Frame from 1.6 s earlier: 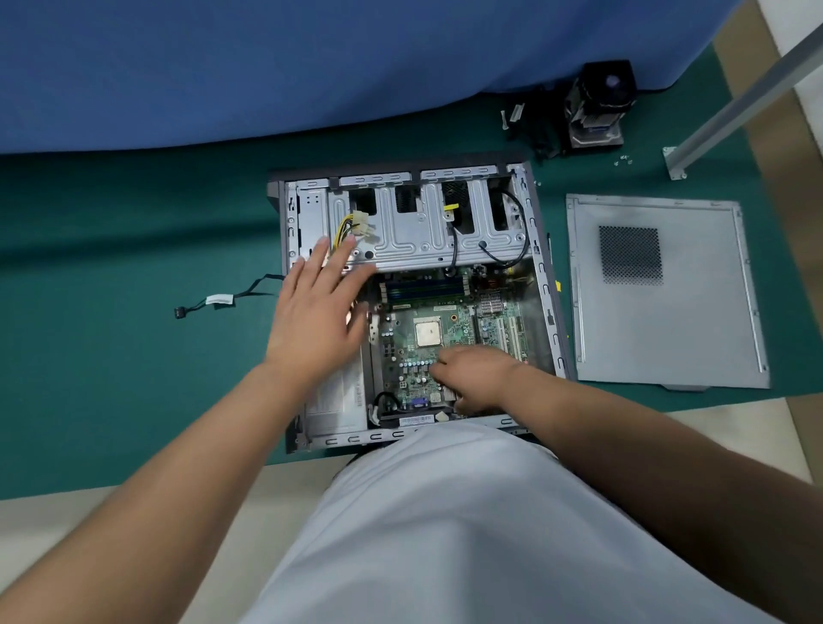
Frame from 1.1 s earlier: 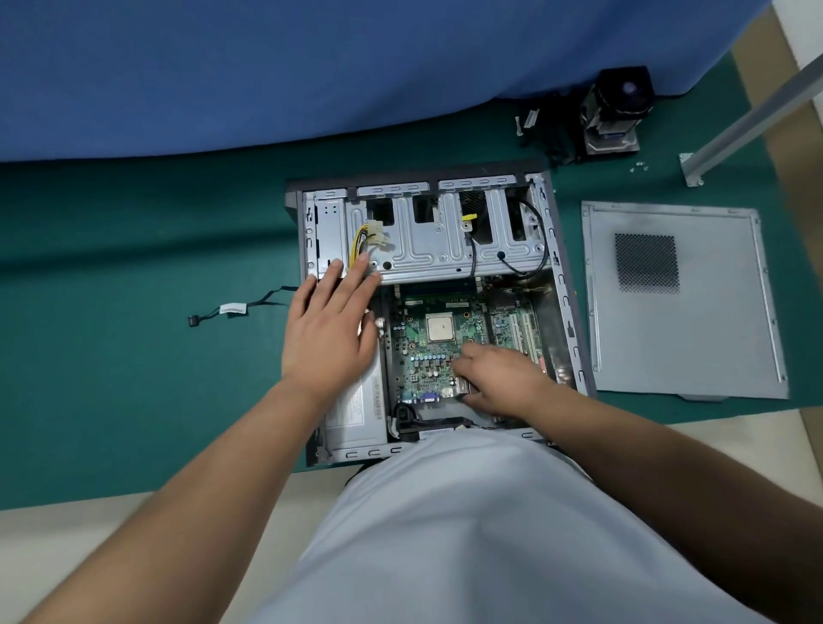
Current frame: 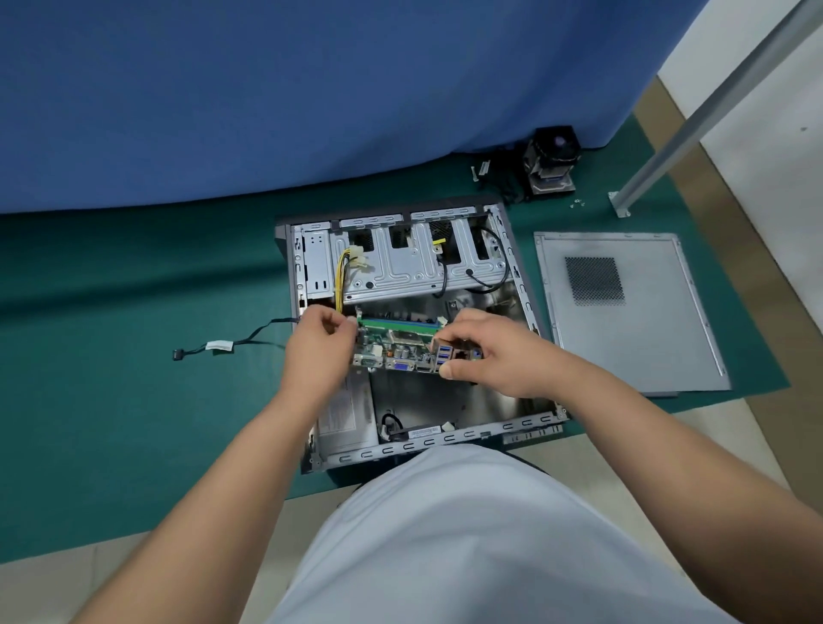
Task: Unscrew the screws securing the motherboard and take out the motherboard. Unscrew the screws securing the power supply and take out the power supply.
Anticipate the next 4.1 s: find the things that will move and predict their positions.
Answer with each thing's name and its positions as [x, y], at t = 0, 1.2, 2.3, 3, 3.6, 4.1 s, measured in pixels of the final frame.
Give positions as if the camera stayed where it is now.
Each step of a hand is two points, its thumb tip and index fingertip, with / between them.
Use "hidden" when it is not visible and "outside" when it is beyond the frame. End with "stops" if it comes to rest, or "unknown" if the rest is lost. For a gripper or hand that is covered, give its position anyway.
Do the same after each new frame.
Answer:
green motherboard: [411, 345] [482, 275] [651, 298] [640, 305] stops
left hand: [350, 317]/[350, 324] [417, 280]/[401, 264] [625, 295]/[620, 294] [601, 339]/[621, 306] [617, 320]/[626, 307] [461, 294]/[476, 262]
right hand: [441, 369]/[432, 343] [552, 264]/[554, 247] [667, 310]/[704, 295] [643, 332]/[638, 294] [644, 334]/[636, 297] [582, 315]/[573, 293]

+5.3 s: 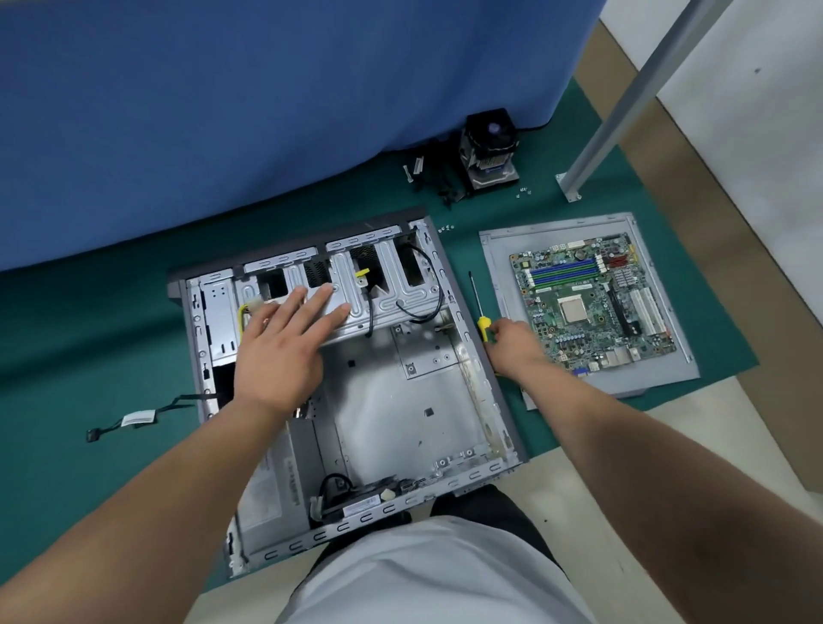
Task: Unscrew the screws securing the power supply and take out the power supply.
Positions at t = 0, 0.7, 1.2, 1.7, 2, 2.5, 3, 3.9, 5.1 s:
open computer case: [345, 383] [345, 383] [347, 382] [344, 388] [337, 385] [318, 380] [338, 381] [334, 379] [327, 376]
yellow and green screwdriver: [484, 324] [516, 308] stops
left hand: [305, 349]/[338, 309] [301, 344]/[337, 304] [291, 351]/[336, 307] [275, 350]/[338, 296] [278, 362]/[313, 300] [283, 400]/[290, 331] [326, 391]/[303, 384] [337, 395]/[310, 404] [392, 382]/[387, 386]
right hand: [493, 343]/[496, 329] [519, 330]/[531, 315] [457, 385]/[471, 337] [507, 417]/[489, 362] [519, 345]/[491, 326] [477, 290]/[452, 268] [421, 424]/[439, 427] [418, 351]/[447, 350] [460, 377]/[462, 369]

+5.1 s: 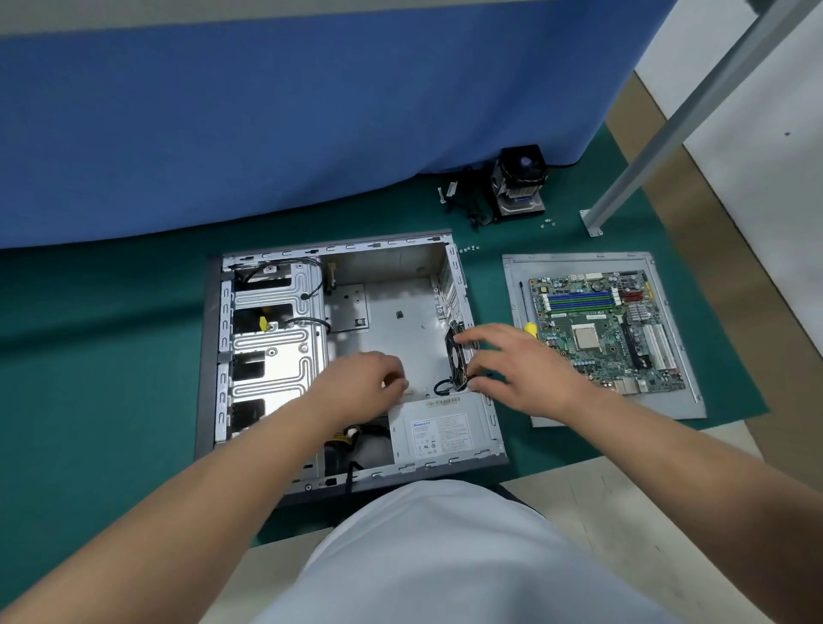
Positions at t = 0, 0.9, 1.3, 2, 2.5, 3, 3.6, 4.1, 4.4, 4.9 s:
open computer case: [347, 367] [345, 367] [313, 379] [301, 372] stops
yellow and green screwdriver: [530, 329] [530, 329] [530, 329] [531, 330] [480, 320] [471, 322] [529, 331] [513, 376] stops
left hand: [407, 378]/[401, 383] [403, 378]/[401, 390] [376, 384]/[377, 402] [388, 365]/[386, 343] [399, 308]/[400, 289] [398, 336]/[413, 337] [393, 359]/[403, 359] [403, 400]/[424, 402] stops
right hand: [470, 380]/[473, 374] [454, 373]/[472, 369] [425, 391]/[445, 388] [529, 365]/[548, 348] [519, 339]/[501, 323] [501, 308]/[515, 295] [539, 323]/[577, 309] [520, 367]/[553, 354] [514, 372]/[546, 359] [524, 359]/[543, 362]

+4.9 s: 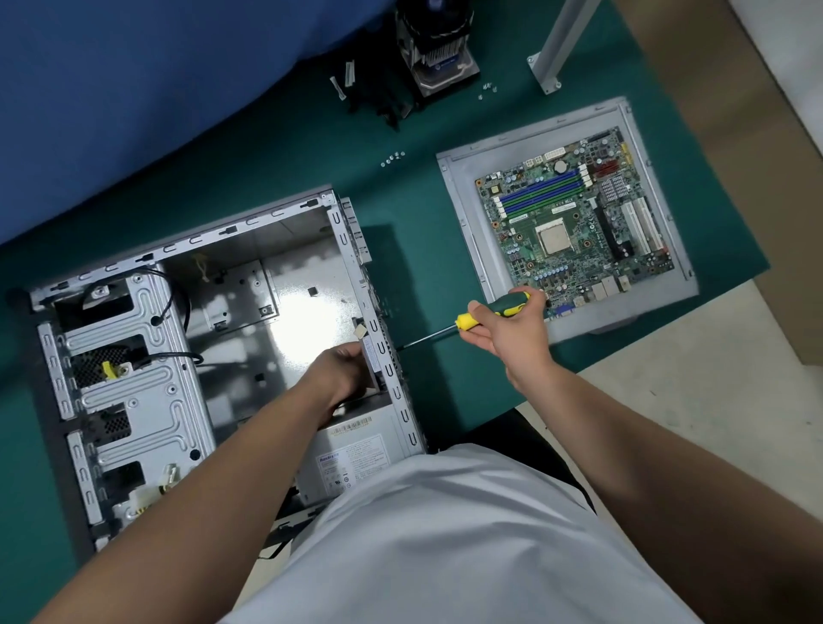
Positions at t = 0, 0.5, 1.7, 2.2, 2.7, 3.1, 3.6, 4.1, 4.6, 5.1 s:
yellow and green screwdriver: [467, 322] [466, 319] [465, 319] [465, 321] [464, 318] [463, 320] [466, 326] [465, 324] [469, 319] [444, 315]
right hand: [481, 296]/[505, 291] [500, 284]/[497, 297] [509, 297]/[497, 297] [500, 274]/[500, 296] [507, 302]/[500, 297] [506, 298]/[500, 295] [497, 284]/[500, 306] [501, 305]/[501, 303] [513, 320]/[510, 295] [469, 326]/[484, 313]

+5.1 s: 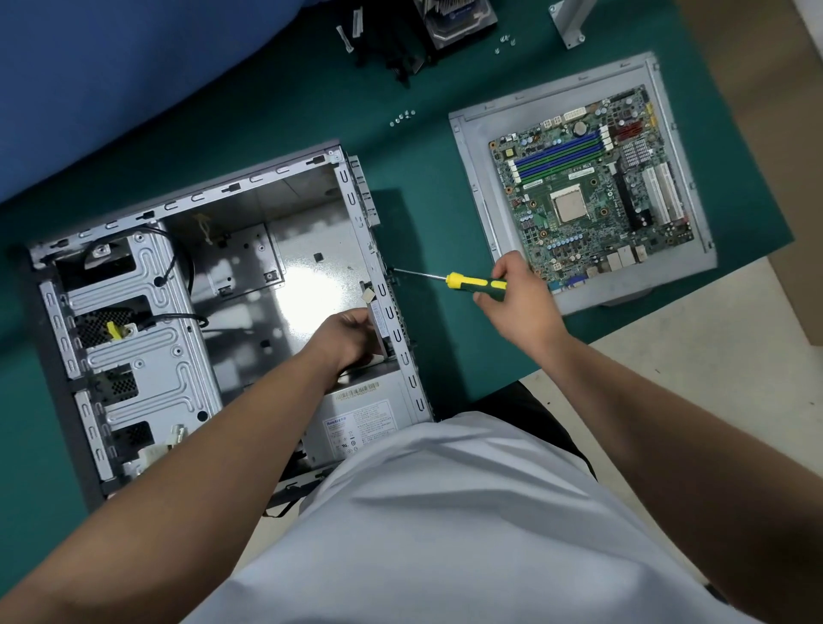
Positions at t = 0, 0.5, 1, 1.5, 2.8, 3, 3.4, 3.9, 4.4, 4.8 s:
small screw: hidden hidden hidden hidden [417, 289] [412, 285] [431, 257] [422, 173] [402, 132] [410, 126]
right hand: [479, 295]/[494, 282] [459, 312]/[479, 300] [409, 317]/[410, 321] [408, 321]/[407, 319] [420, 297]/[420, 287] [422, 296]/[414, 288] [434, 267]/[436, 260] [426, 173]/[426, 167] [407, 128]/[411, 124] [417, 129]/[420, 127]

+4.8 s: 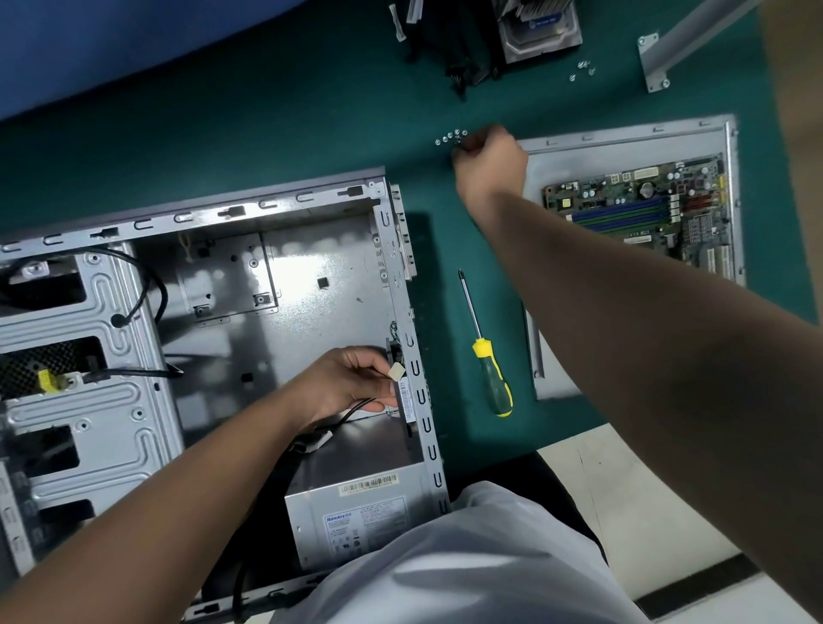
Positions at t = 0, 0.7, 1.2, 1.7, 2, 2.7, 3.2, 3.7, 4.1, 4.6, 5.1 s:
yellow and green screwdriver: [482, 347] [482, 347] [496, 365] [526, 373] [532, 356] [513, 366] [507, 374] [507, 378] [507, 378] [516, 394] [514, 391]
left hand: [386, 402]/[388, 383] [385, 393]/[395, 389] [377, 385]/[391, 386] [375, 394]/[391, 390] [368, 389]/[388, 387] [364, 397]/[394, 390] [371, 393]/[395, 395] [369, 393]/[392, 398] stops
right hand: [466, 152]/[467, 148] [468, 325]/[486, 308] [501, 372]/[510, 352] [491, 346]/[509, 300] [498, 340]/[524, 296] [517, 336]/[563, 305] [510, 344]/[549, 317] [508, 349]/[550, 323] [511, 349]/[552, 324] [515, 371]/[549, 347] [557, 349]/[542, 351]

